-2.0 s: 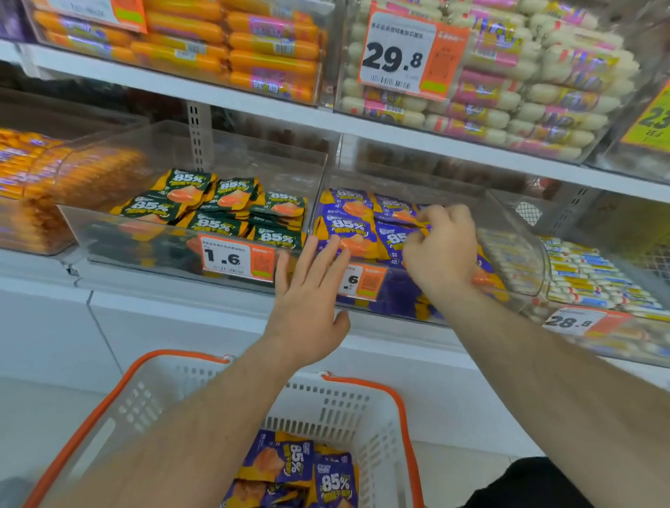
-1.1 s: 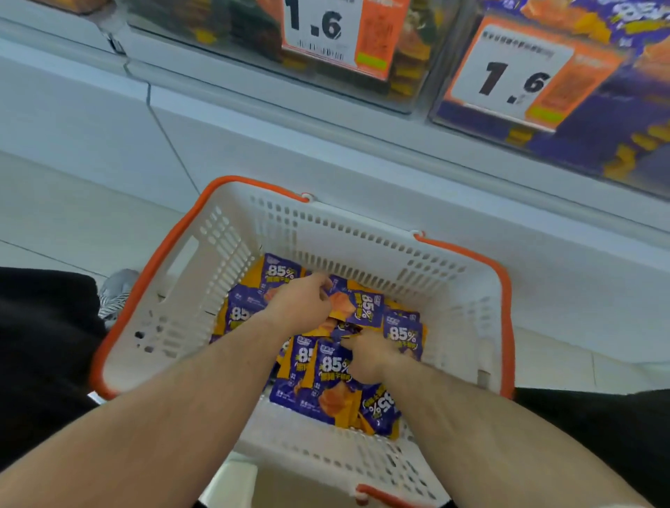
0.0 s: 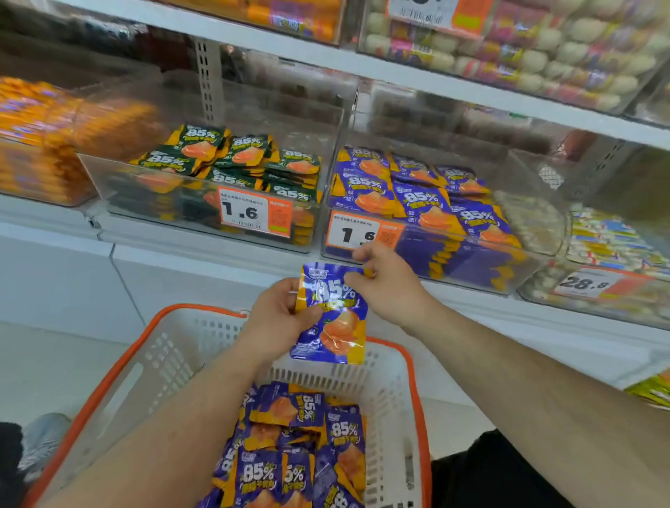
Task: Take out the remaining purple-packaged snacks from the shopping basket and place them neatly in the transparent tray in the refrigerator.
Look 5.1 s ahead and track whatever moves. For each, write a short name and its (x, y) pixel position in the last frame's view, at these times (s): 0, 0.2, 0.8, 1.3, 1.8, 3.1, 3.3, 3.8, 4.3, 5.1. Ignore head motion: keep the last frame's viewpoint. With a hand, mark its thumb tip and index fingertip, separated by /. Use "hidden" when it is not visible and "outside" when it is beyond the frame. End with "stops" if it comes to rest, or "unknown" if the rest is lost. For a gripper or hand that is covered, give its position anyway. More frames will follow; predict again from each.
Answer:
purple snack packet: (332, 313) (361, 271) (498, 180) (480, 217) hidden hidden (482, 220) stops
purple snack packet: (296, 480) (296, 480) hidden hidden hidden (295, 497) (300, 460) (300, 309) (340, 190) (358, 149)
left hand: (318, 311)/(317, 293) (341, 270)/(339, 249) (413, 243)/(411, 201) (404, 248)/(408, 205) (396, 253)/(403, 226) (265, 396)/(271, 388) (266, 386)/(272, 376) (297, 294)/(302, 291) (317, 159)/(323, 173) (335, 168)/(332, 156)
right hand: (347, 272)/(350, 261) (378, 255)/(407, 239) (505, 186)/(510, 174) (501, 212)/(513, 210) (469, 195)/(455, 188) (309, 460)/(303, 458) (316, 421)/(306, 428) (320, 273)/(316, 272) (353, 211)/(359, 193) (348, 165)/(371, 163)

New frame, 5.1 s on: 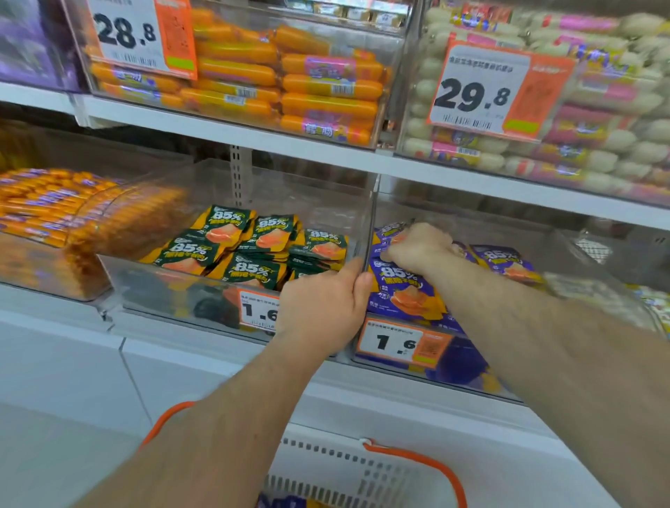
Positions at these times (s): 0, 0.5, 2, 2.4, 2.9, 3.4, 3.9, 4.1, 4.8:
purple snack packet: hidden hidden outside (305, 505) (346, 390) (420, 304) (469, 246) (450, 249) (445, 244)
left hand: (369, 268)/(364, 250) (369, 269)/(362, 252) outside/(274, 504) (290, 491)/(275, 453) (330, 371)/(325, 374) (404, 323)/(419, 300) (399, 276)/(385, 238) stops
right hand: (379, 251)/(404, 247) (380, 249)/(406, 253) outside (328, 483)/(313, 491) (384, 358)/(375, 382) (443, 314)/(440, 285) (490, 253)/(488, 241) (465, 252)/(466, 255) (433, 252)/(458, 243)

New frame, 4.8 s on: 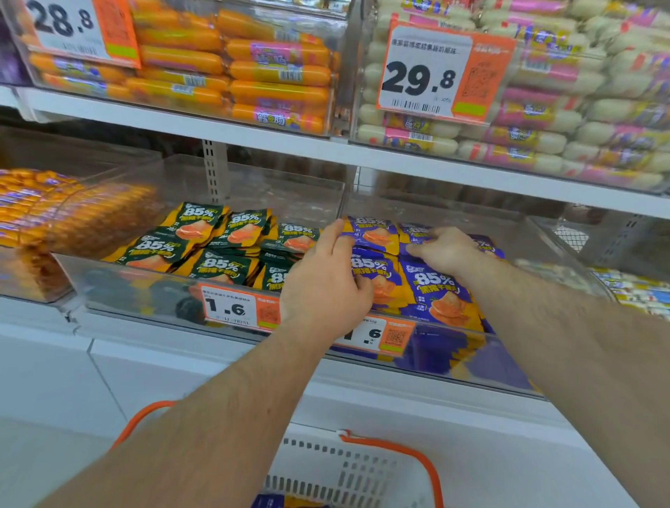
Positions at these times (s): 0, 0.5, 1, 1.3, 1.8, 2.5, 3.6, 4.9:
purple snack packet: (417, 234) (422, 239) (428, 245) stops
purple snack packet: outside outside outside outside outside (339, 405) (483, 249) (484, 256)
left hand: (367, 267)/(354, 229) (350, 297)/(351, 257) (258, 479)/(269, 459) (273, 495)/(284, 481) outside/(281, 507) (315, 371)/(319, 360) (418, 268)/(388, 234) (269, 448)/(276, 431)
right hand: (404, 242)/(430, 233) (393, 250)/(393, 257) (324, 498)/outside outside outside (374, 315)/(376, 305) (495, 245)/(503, 253) (309, 443)/(314, 459)

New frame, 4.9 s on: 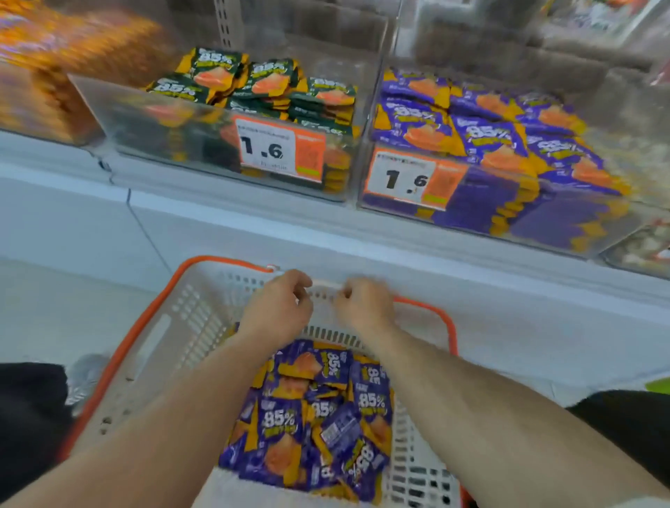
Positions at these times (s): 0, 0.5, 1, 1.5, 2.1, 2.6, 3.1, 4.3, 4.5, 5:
purple snack packet: (352, 448) (349, 454) (355, 416) (340, 289) (441, 24) (422, 109) (413, 119) (419, 122) stops
left hand: (306, 291)/(311, 280) (313, 344)/(319, 336) (315, 361)/(315, 356) (334, 284)/(331, 277) (394, 89)/(387, 35) (366, 181)/(355, 108) (365, 190)/(353, 118) (310, 338)/(319, 328) (315, 343)/(322, 335) (320, 353)/(325, 342)
right hand: (340, 294)/(345, 305) (349, 415)/(341, 408) (366, 379)/(366, 380) (353, 250)/(366, 257) (498, 20)/(488, 14) (444, 110)/(453, 111) (426, 124)/(444, 128) (358, 359)/(356, 366) (360, 407)/(367, 381) (364, 395)/(370, 386)

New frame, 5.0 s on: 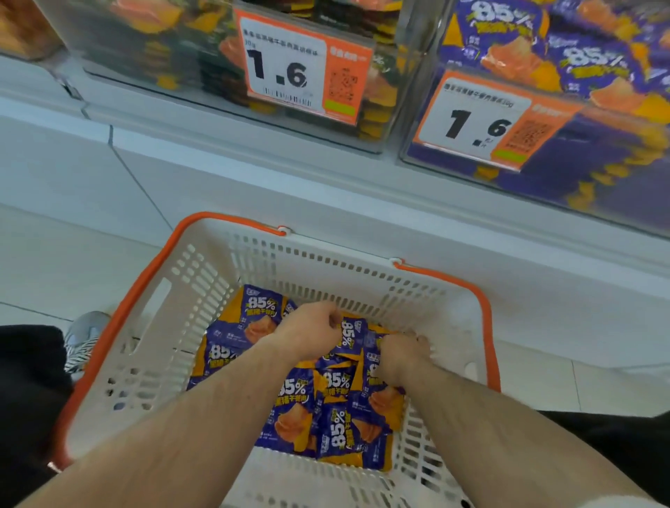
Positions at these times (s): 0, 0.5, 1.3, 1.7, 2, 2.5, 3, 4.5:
purple snack packet: (383, 388) (416, 304) outside (624, 50) (611, 62) (619, 67) stops
purple snack packet: hidden (397, 412) (397, 412) (397, 412) (397, 412) (397, 412) (383, 384) (535, 219)
left hand: (337, 326)/(342, 314) (381, 295)/(385, 292) (494, 153)/(551, 20) (439, 187)/(485, 76) (457, 171)/(510, 49) (359, 272)/(365, 257) (335, 323)/(340, 311) (444, 221)/(462, 201)
right hand: (379, 367)/(386, 357) (401, 270)/(428, 256) outside (617, 82)/(641, 82) (578, 80)/(628, 87) (379, 203)/(376, 201) (374, 386)/(385, 342) (510, 184)/(587, 131)

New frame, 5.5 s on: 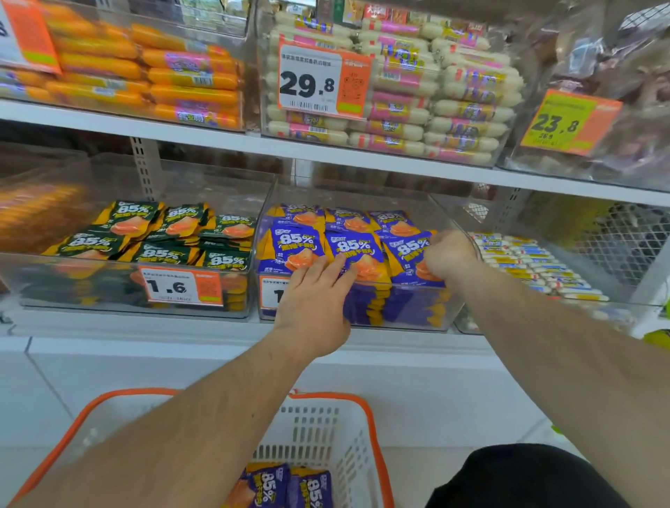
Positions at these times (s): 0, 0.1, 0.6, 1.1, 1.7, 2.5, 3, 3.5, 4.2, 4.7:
purple snack packet: (412, 257) (410, 258) (411, 261) (418, 266) (397, 255) (416, 257) stops
purple snack packet: (259, 487) (259, 487) (259, 487) (259, 487) (259, 487) (259, 487) (259, 487) (247, 486) (233, 489) (220, 399)
left hand: (350, 309)/(357, 255) (351, 310)/(356, 257) (355, 309)/(357, 257) (312, 368)/(325, 351) (339, 313)/(343, 260) (299, 354)/(304, 337) (229, 461)/(236, 445) (224, 462)/(236, 445) (218, 453)/(228, 442) (230, 403)/(236, 381)
right hand: (423, 255)/(425, 248) (427, 251)/(429, 254) (424, 268)/(430, 263) (348, 275)/(341, 264) (388, 259)/(409, 246) (313, 309)/(314, 298) unknown

